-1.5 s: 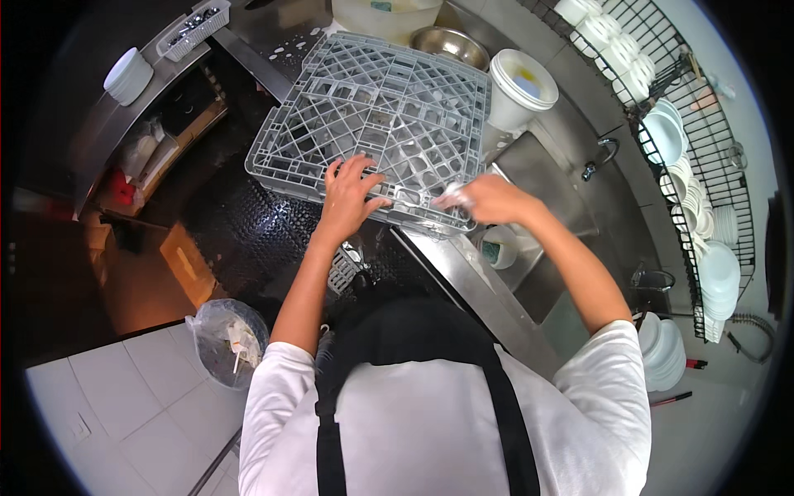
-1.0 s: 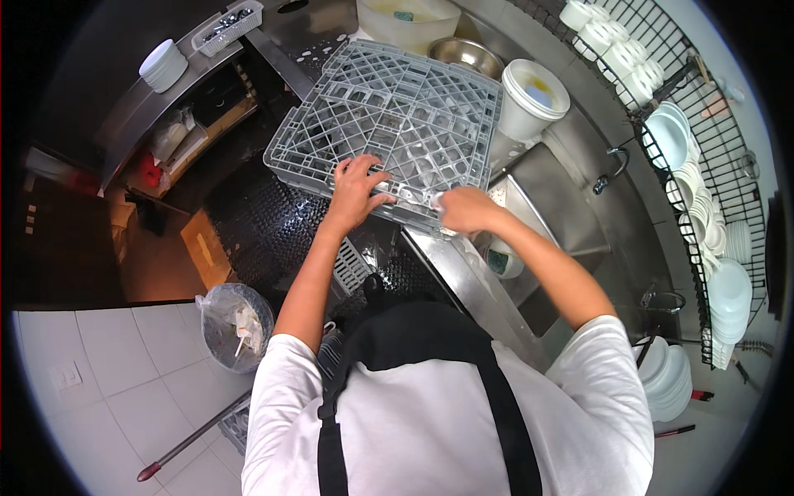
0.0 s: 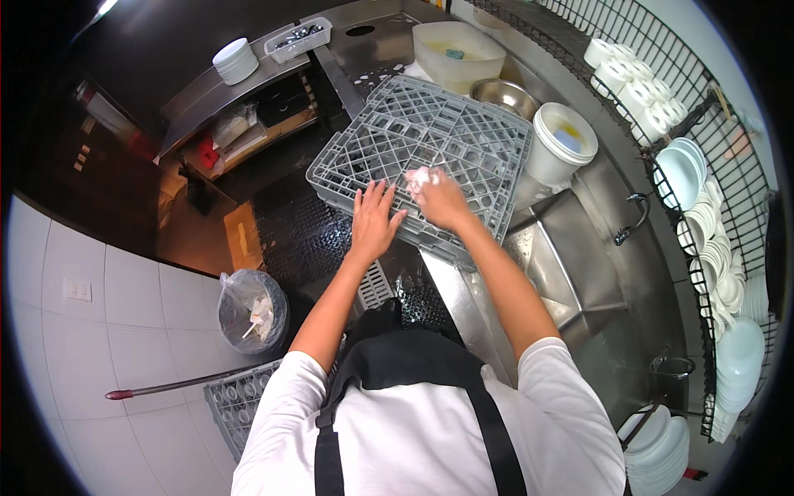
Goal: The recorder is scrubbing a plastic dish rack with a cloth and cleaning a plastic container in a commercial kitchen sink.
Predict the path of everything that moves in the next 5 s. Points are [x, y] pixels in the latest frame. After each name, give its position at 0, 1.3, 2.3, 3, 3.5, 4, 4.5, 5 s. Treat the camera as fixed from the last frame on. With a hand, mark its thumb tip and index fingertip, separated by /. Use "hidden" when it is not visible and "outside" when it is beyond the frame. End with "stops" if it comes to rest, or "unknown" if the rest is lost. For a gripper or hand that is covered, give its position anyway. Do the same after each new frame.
gray plastic dish rack: [424, 159] [405, 153] [409, 150] [408, 149] [404, 148] [406, 154] [415, 153] [426, 155]
pink cleaning cloth: [421, 181] [434, 217] [432, 228] [433, 213] [458, 215] [462, 187] [426, 210] [432, 225]
left hand: [403, 212]/[393, 186] [404, 225]/[396, 189] [407, 228]/[400, 201] [408, 231]/[401, 204] [409, 231]/[401, 208] [404, 231]/[396, 204] stops
right hand: [421, 185]/[420, 173] [435, 229]/[434, 219] [430, 232]/[433, 236] [445, 225]/[451, 224] [466, 225]/[459, 221] [479, 197]/[484, 196] [439, 222]/[444, 220] [427, 206]/[419, 212]

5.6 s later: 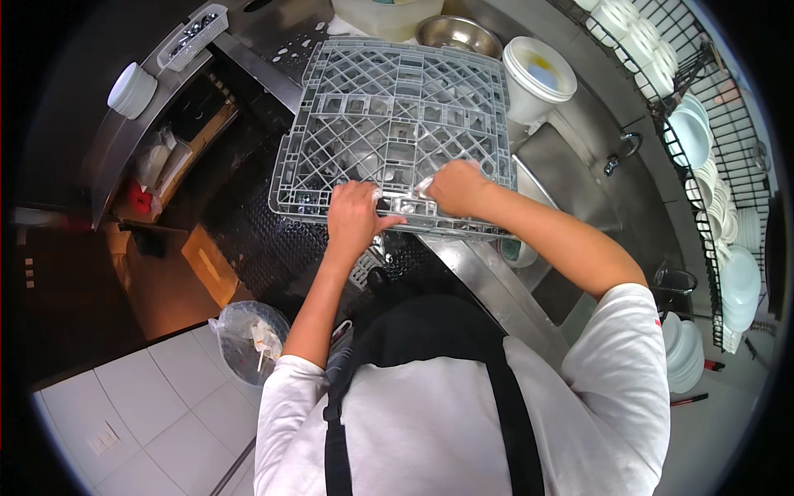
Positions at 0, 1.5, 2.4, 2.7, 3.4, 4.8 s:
pink cleaning cloth: [424, 188] [451, 175] [449, 168] [431, 174] [416, 148] [441, 120]
left hand: [401, 222]/[379, 194] [408, 226]/[384, 197] [407, 224]/[383, 197] [405, 226]/[381, 204] [398, 221]/[372, 197] [425, 179]/[402, 146]
right hand: [446, 200]/[446, 193] [473, 180]/[474, 180] [436, 168]/[434, 172] [420, 159]/[417, 171] [427, 160]/[424, 158] [441, 137]/[432, 131]

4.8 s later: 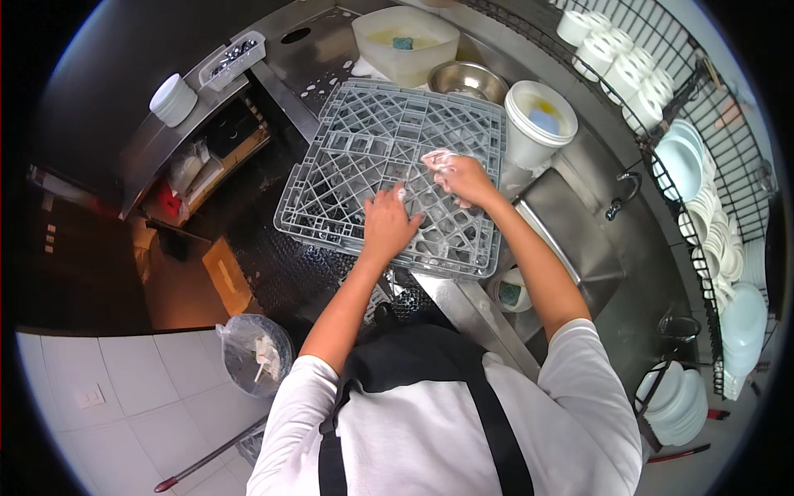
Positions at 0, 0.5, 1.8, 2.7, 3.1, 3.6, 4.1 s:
gray plastic dish rack: [399, 169] [385, 175] [391, 171] stops
pink cleaning cloth: [438, 162] [423, 169] [440, 187] [456, 188] [433, 187] [447, 168] [444, 155]
right hand: [437, 178]/[430, 172] [439, 178]/[441, 175] [426, 184]/[431, 186] [437, 176]/[437, 182] [415, 170]/[425, 175] [447, 159]/[438, 157] [458, 171]/[447, 163]

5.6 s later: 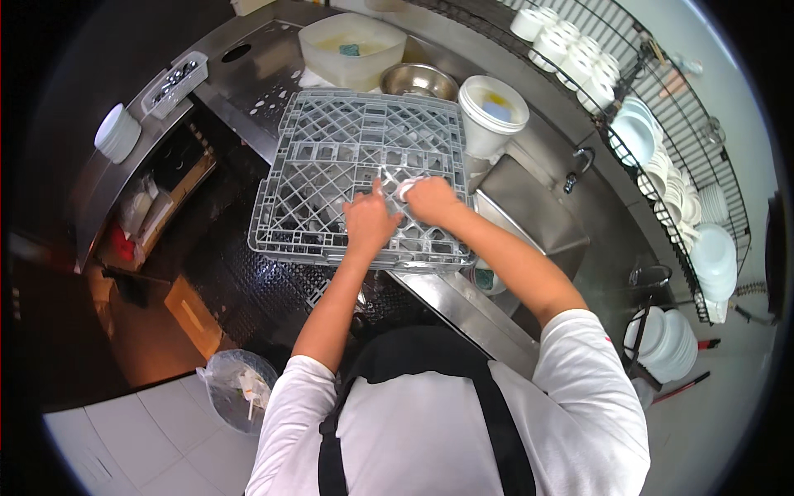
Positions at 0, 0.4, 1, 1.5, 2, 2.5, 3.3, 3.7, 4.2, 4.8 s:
pink cleaning cloth: [406, 188] [434, 212] [444, 175] [463, 194] [463, 225] [471, 235] [462, 240] [448, 234] [454, 203] [503, 271]
left hand: [399, 219]/[376, 182] [396, 217]/[372, 179] [396, 218]/[372, 180] [400, 218]/[376, 181] [400, 218]/[376, 180] [404, 217]/[379, 180] [439, 241]/[430, 213] [436, 241]/[428, 215] [438, 239]/[430, 212] [450, 267]/[453, 250]
right hand: [417, 204]/[413, 202] [438, 230]/[430, 222] [454, 190]/[455, 187] [465, 212]/[462, 207] [471, 245]/[471, 244] [475, 248]/[468, 244] [456, 255]/[449, 239] [453, 252]/[452, 246] [457, 226]/[458, 223] [497, 268]/[495, 262]

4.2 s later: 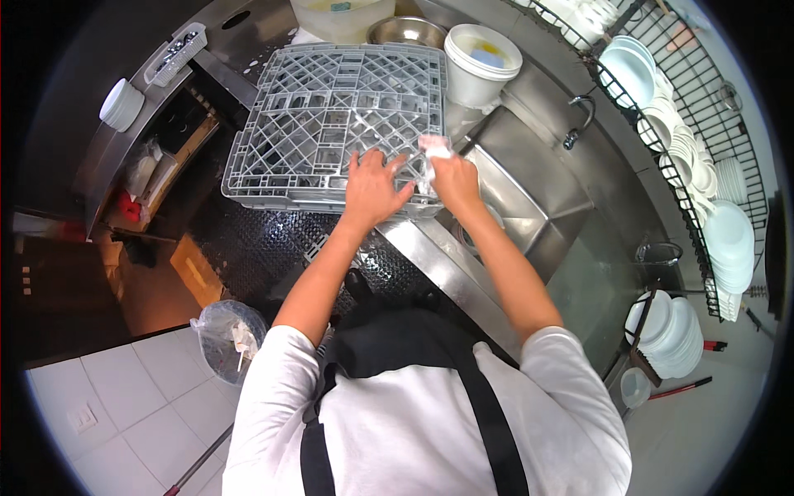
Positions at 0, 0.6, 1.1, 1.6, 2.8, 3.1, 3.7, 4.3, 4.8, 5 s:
gray plastic dish rack: [344, 122] [347, 125] [340, 127] [340, 127] [324, 114] [335, 119] [347, 117] [338, 118] stops
pink cleaning cloth: [434, 150] [500, 233] [489, 218] [473, 229] [479, 240] stops
translucent plastic jug scoop: [635, 387] [635, 387] [635, 387] [635, 387] [614, 381] [631, 382] [591, 308] [592, 291] [505, 223] [505, 207]
left hand: [411, 185]/[403, 156] [423, 214]/[426, 196] [472, 232]/[463, 209] [462, 219]/[462, 216] [400, 210]/[393, 180] [411, 218]/[408, 185] [439, 212]/[430, 179] [452, 176]/[427, 144] [456, 170]/[439, 139] [432, 144]/[410, 120]
right hand: [436, 174]/[437, 171] [493, 228]/[491, 222] [483, 227]/[480, 220] [510, 248]/[504, 242] [628, 399]/[634, 397] [638, 398]/[635, 397] [559, 321]/[566, 326] [603, 313]/[600, 320] [541, 226]/[545, 244] [539, 206]/[542, 225]

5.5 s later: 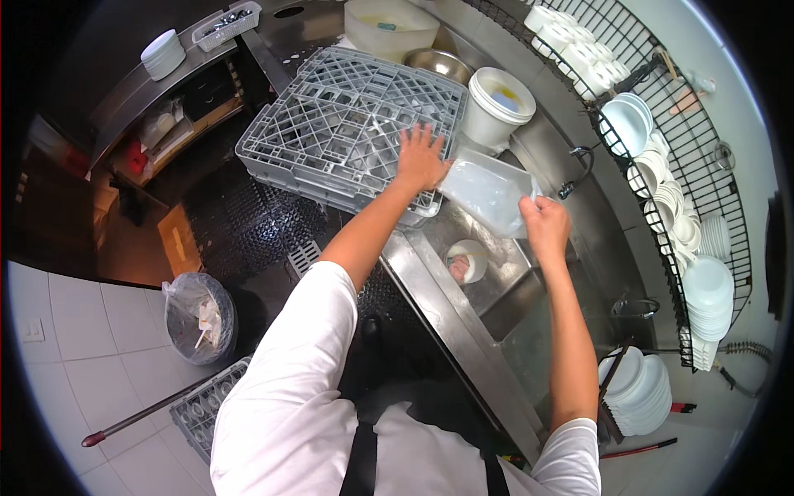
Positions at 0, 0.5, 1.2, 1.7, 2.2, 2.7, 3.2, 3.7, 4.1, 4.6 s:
gray plastic dish rack: [357, 124] [357, 126] [375, 130] [365, 128] stops
pink cleaning cloth: [459, 267] [459, 267] [459, 267] [454, 265] [476, 267] [512, 254] [504, 242] [527, 242] [541, 222] [531, 213]
translucent plastic jug scoop: [489, 193] [480, 141] [566, 362] [539, 359] stops
thin wooden stick: hidden hidden hidden hidden [491, 245] [542, 237] [544, 250] [545, 263] [547, 273] hidden
left hand: [445, 161]/[438, 134] [399, 154]/[387, 127] [393, 215]/[398, 189] [448, 282]/[453, 272] [465, 275]/[469, 262] [506, 245]/[508, 241] [509, 223]/[506, 224] [522, 242]/[527, 233] [537, 217]/[535, 206] [532, 192]/[528, 191]
right hand: [522, 198]/[529, 214] [477, 152]/[492, 161] [528, 365]/[528, 369] [454, 269]/[455, 262] [475, 267]/[475, 264] [515, 262]/[519, 256] [524, 271]/[535, 260] [513, 249]/[509, 250] [523, 230]/[518, 231] [518, 217]/[525, 204]

